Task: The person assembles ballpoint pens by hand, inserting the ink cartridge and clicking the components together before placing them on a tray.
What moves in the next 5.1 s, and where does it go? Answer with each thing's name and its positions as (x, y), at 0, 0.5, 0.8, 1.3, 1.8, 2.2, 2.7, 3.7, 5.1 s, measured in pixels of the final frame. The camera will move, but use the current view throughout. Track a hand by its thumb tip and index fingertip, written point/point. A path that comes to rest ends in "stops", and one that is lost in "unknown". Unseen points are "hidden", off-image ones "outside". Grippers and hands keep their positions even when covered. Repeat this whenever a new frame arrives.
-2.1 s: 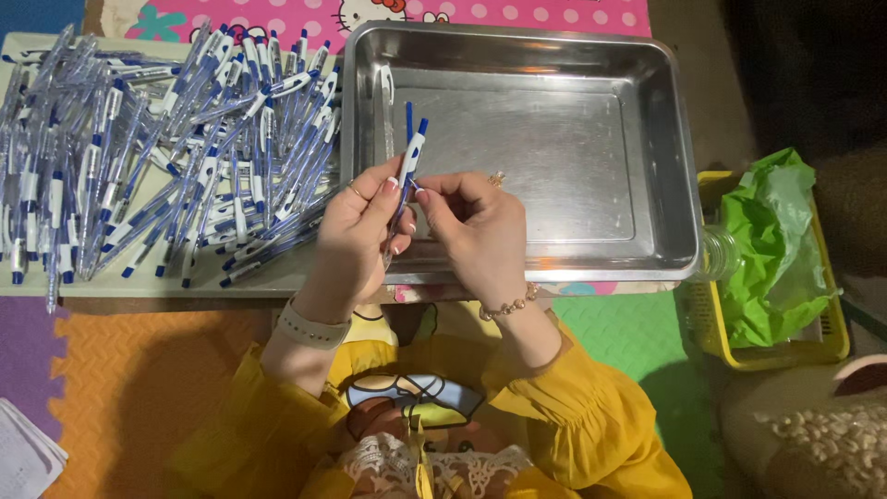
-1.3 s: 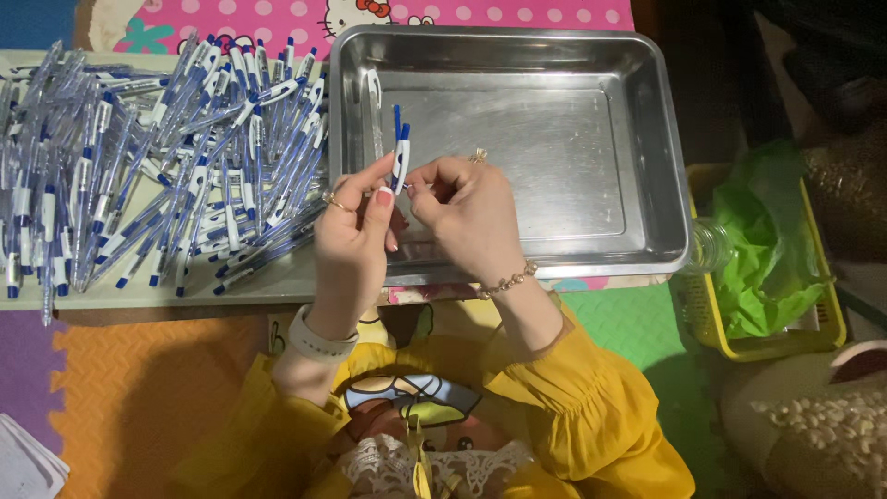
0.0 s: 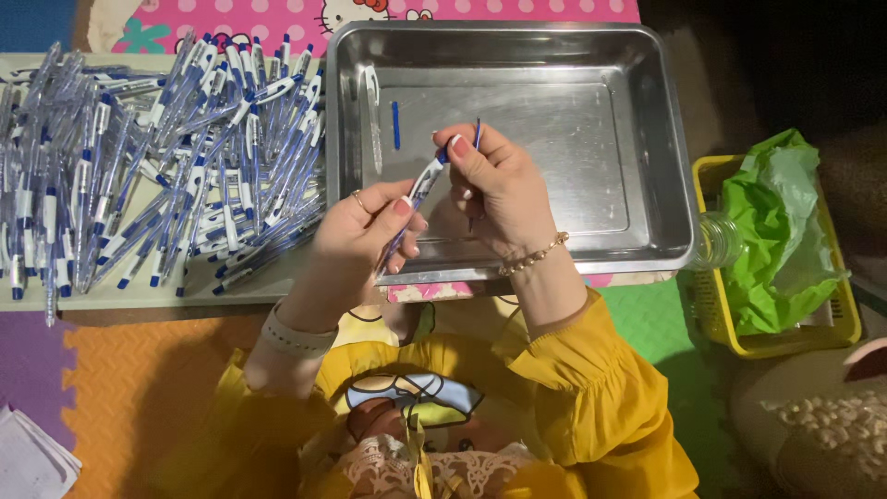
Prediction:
clear pen barrel with white clip: (413, 205) (409, 175) (466, 155) (381, 147) (382, 82) (425, 87) (437, 90) (390, 109) (390, 109)
clear pen barrel with white clip: (374, 118) (374, 118) (374, 118) (374, 118) (406, 91) (431, 69) (434, 76) (366, 114) (366, 114)
thin blue ink refill: (475, 155) (516, 153) (508, 148) (529, 142) (531, 141) (533, 142) (539, 138) (513, 157) hidden
blue pen plunger: (395, 125) (395, 125) (395, 125) (395, 125) (395, 125) (416, 124) (431, 144) stops
blue pen plunger: (443, 154) (471, 173) (464, 185) (520, 151) (524, 148) (527, 150) (533, 145) hidden (464, 153)
thin blue ink refill: hidden hidden (473, 168) (463, 163) (467, 152) (472, 151) (476, 142) (470, 159) (448, 150)
left hand: (403, 202)/(420, 187) (404, 177)/(416, 167) (440, 162)/(419, 188) (370, 147)/(380, 139) (363, 90)/(362, 91) (411, 100)/(425, 78) (422, 88)/(429, 73) (434, 139)/(430, 144) (232, 80)/(236, 75)
right hand: (458, 140)/(445, 141) (484, 144)/(466, 141) (478, 144)/(462, 158) (490, 168)/(491, 174) (492, 159)/(501, 164) (494, 158)/(501, 163) (501, 152)/(503, 157) (499, 161)/(509, 157) (629, 67)/(648, 67)

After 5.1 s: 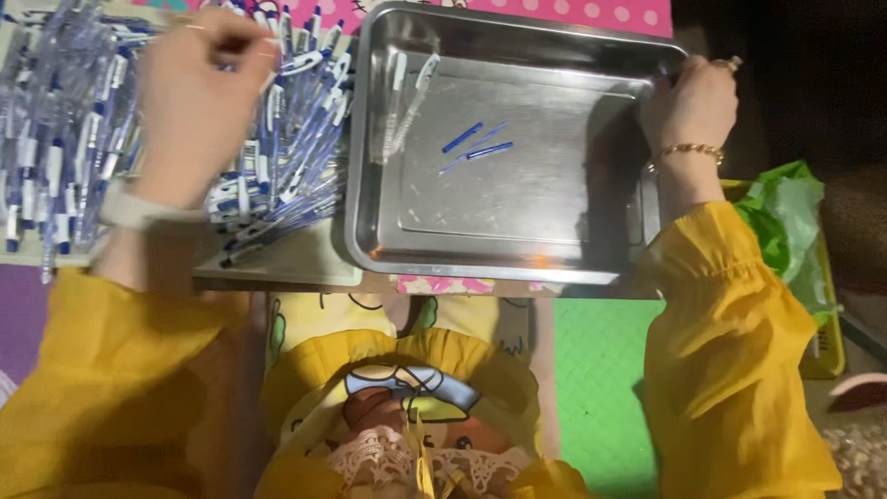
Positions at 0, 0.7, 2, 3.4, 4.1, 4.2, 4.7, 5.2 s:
clear pen barrel with white clip: hidden hidden (401, 189) (448, 199) (437, 179) (439, 171) (478, 179) (507, 181)
thin blue ink refill: hidden (519, 124) (414, 193) (541, 150) (603, 167) (608, 167) (649, 140) (603, 152)
blue pen plunger: hidden hidden (418, 131) (502, 157) (600, 128) (606, 130) (613, 135) (535, 192)
thin blue ink refill: hidden hidden hidden hidden (536, 144) (541, 146) (543, 196) (546, 191)
left hand: (270, 46)/(274, 42) (285, 135)/(242, 127) (396, 203)/(400, 197) (426, 199)/(457, 207) (430, 178)/(441, 188) (432, 164)/(439, 170) (493, 199)/(486, 189) (503, 196)/(489, 201)
right hand: (659, 80)/(677, 82) (525, 130)/(529, 136) (418, 194)/(416, 183) (517, 128)/(499, 133) (627, 109)/(613, 105) (636, 109)/(620, 111) (628, 105)/(615, 116) (546, 193)/(542, 181)

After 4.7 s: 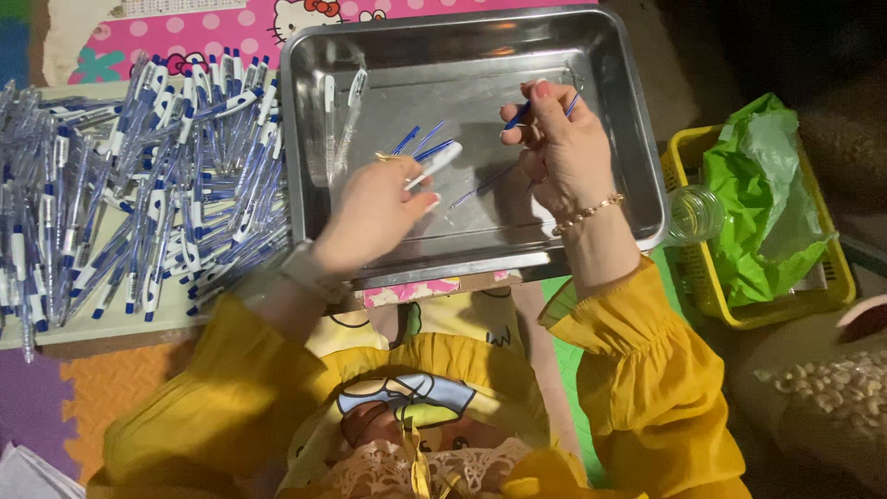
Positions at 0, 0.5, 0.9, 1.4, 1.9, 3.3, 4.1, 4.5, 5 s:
clear pen barrel with white clip: (413, 182) (446, 178) (377, 152) (411, 129) (360, 106) (340, 121) stops
clear pen barrel with white clip: hidden hidden hidden hidden hidden hidden (261, 216) (343, 259) (326, 207)
thin blue ink refill: (567, 111) (528, 131) (501, 146) (472, 161) (460, 145) hidden (330, 199) (365, 208) (407, 205)
blue pen plunger: (518, 115) (471, 183) (445, 183) (407, 181) stops
thin blue ink refill: (482, 186) (482, 180) (440, 181) stops
blue pen plunger: hidden hidden hidden hidden hidden hidden (331, 239) (383, 211) (331, 149)
left hand: (433, 198)/(426, 189) (447, 193)/(436, 200) (372, 169)/(369, 175) (414, 154)/(414, 162) (346, 113)/(361, 108) (189, 192)/(178, 183) (280, 228)/(273, 219) (305, 234)/(353, 225) (328, 230)/(336, 207)
right hand: (536, 82)/(531, 94) (489, 182)/(483, 170) (463, 180)/(462, 172) (460, 168)/(464, 157) (452, 154)/(458, 144) (520, 62)/(547, 64) (346, 210)/(340, 201) (383, 210)/(372, 203) (418, 199)/(407, 182)

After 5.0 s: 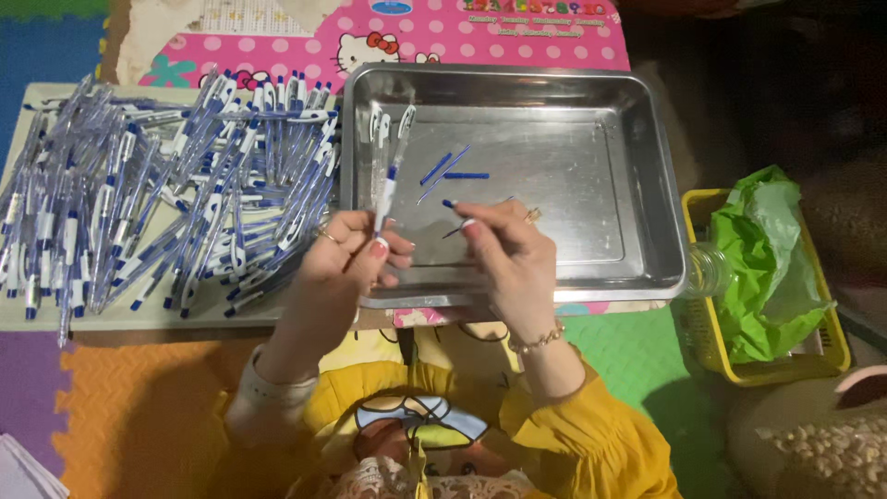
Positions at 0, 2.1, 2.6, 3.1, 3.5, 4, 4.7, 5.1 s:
clear pen barrel with white clip: (380, 225) hidden hidden hidden hidden hidden (389, 237) (399, 257)
thin blue ink refill: (459, 230) hidden hidden hidden (661, 464) (686, 472) (458, 226) (437, 274)
blue pen plunger: (392, 172) hidden hidden hidden hidden hidden (418, 192) (428, 222)
left hand: (380, 246)/(387, 225) (349, 315)/(358, 300) (354, 318)/(360, 300) (346, 319)/(352, 296) (374, 336)/(376, 304) (397, 292)/(392, 238) (388, 244)/(401, 223) (397, 261)/(409, 245)

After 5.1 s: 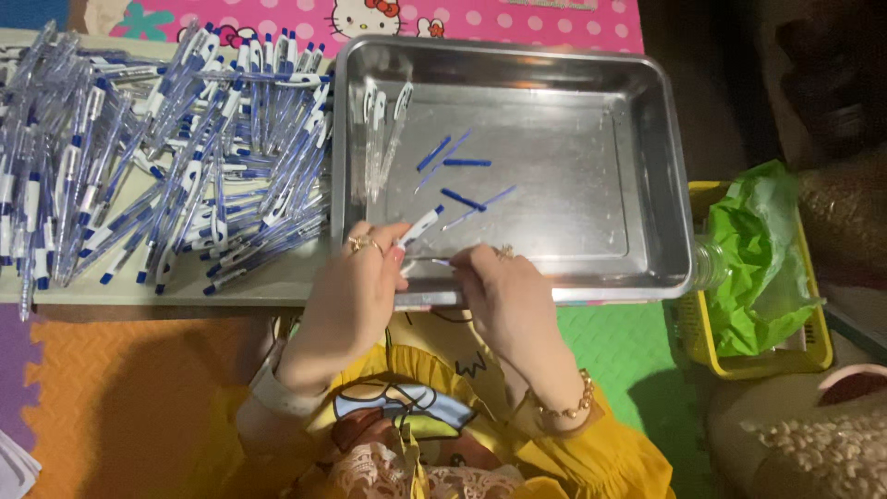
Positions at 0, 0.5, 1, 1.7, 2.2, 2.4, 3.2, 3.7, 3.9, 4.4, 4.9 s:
clear pen barrel with white clip: (402, 243) (403, 241) (405, 238) (411, 231) (411, 213) (405, 213) (402, 209) (458, 187) (452, 181) (381, 161) (389, 167)
thin blue ink refill: (439, 261) (441, 224) (434, 229) (428, 229) (469, 211) (490, 203) (518, 181) (523, 167) (521, 180) (536, 184) (518, 193)
blue pen plunger: (439, 209) (431, 183) (436, 179) (439, 175) (428, 146) (442, 163) (490, 213) (448, 212) stops
thin blue ink refill: hidden hidden hidden hidden hidden hidden hidden hidden hidden (473, 181) (451, 201)
left hand: (400, 248)/(412, 230) (388, 235)/(411, 206) (401, 241)/(409, 209) (403, 241)/(407, 205) (406, 225)/(406, 184) (402, 221)/(410, 193) (399, 215)/(416, 192) (465, 182)/(442, 185) (454, 173)/(429, 180) (381, 175)/(385, 153) (391, 186)/(394, 175)
right hand: (458, 272)/(461, 265) (450, 233)/(444, 218) (440, 235)/(436, 222) (433, 234)/(427, 225) (430, 217)/(426, 206) (467, 188)/(461, 176) (482, 176)/(481, 159) (493, 164)/(463, 173) (472, 190)/(460, 181) (508, 198)/(498, 189) (496, 202)/(491, 190)

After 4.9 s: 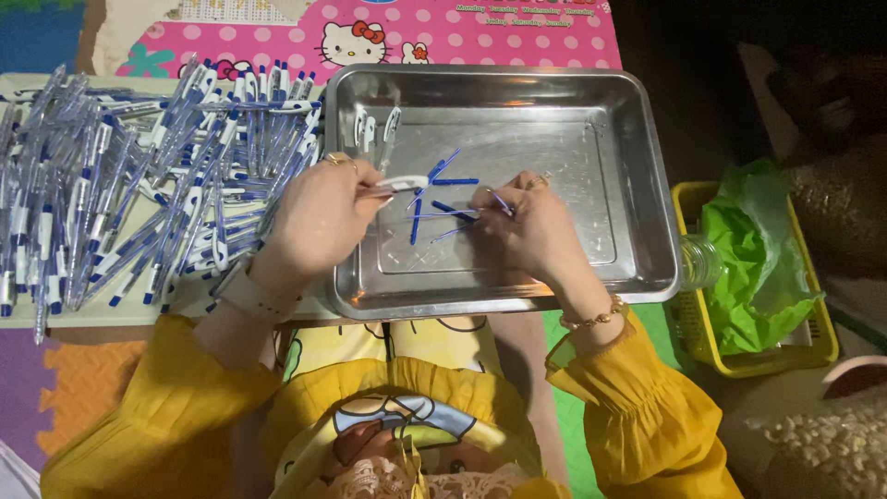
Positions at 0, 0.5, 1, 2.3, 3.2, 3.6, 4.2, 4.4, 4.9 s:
clear pen barrel with white clip: (377, 187) (410, 191) (384, 132) (393, 145) stops
clear pen with white clip and blue button: hidden hidden hidden (383, 220) (393, 237) (386, 226) (403, 222) (410, 221) (413, 202)
thin blue ink refill: (503, 205) (455, 207) (618, 94) (411, 203) (406, 230) (430, 213) (463, 190) (484, 187) (507, 188)
left hand: (381, 204)/(384, 193) (421, 207)/(421, 201) (365, 151)/(369, 126) (374, 210)/(387, 176) (383, 226)/(399, 195) (380, 221)/(383, 187) (395, 221)/(411, 194) (394, 220)/(419, 206) (408, 208)/(420, 199)
right hand: (482, 214)/(477, 203) (442, 211)/(449, 201) (609, 109)/(619, 103) (417, 211)/(416, 198) (416, 231)/(409, 226) (405, 226)/(399, 220) (430, 194)/(429, 190) (460, 177)/(452, 182) (478, 184)/(458, 186)

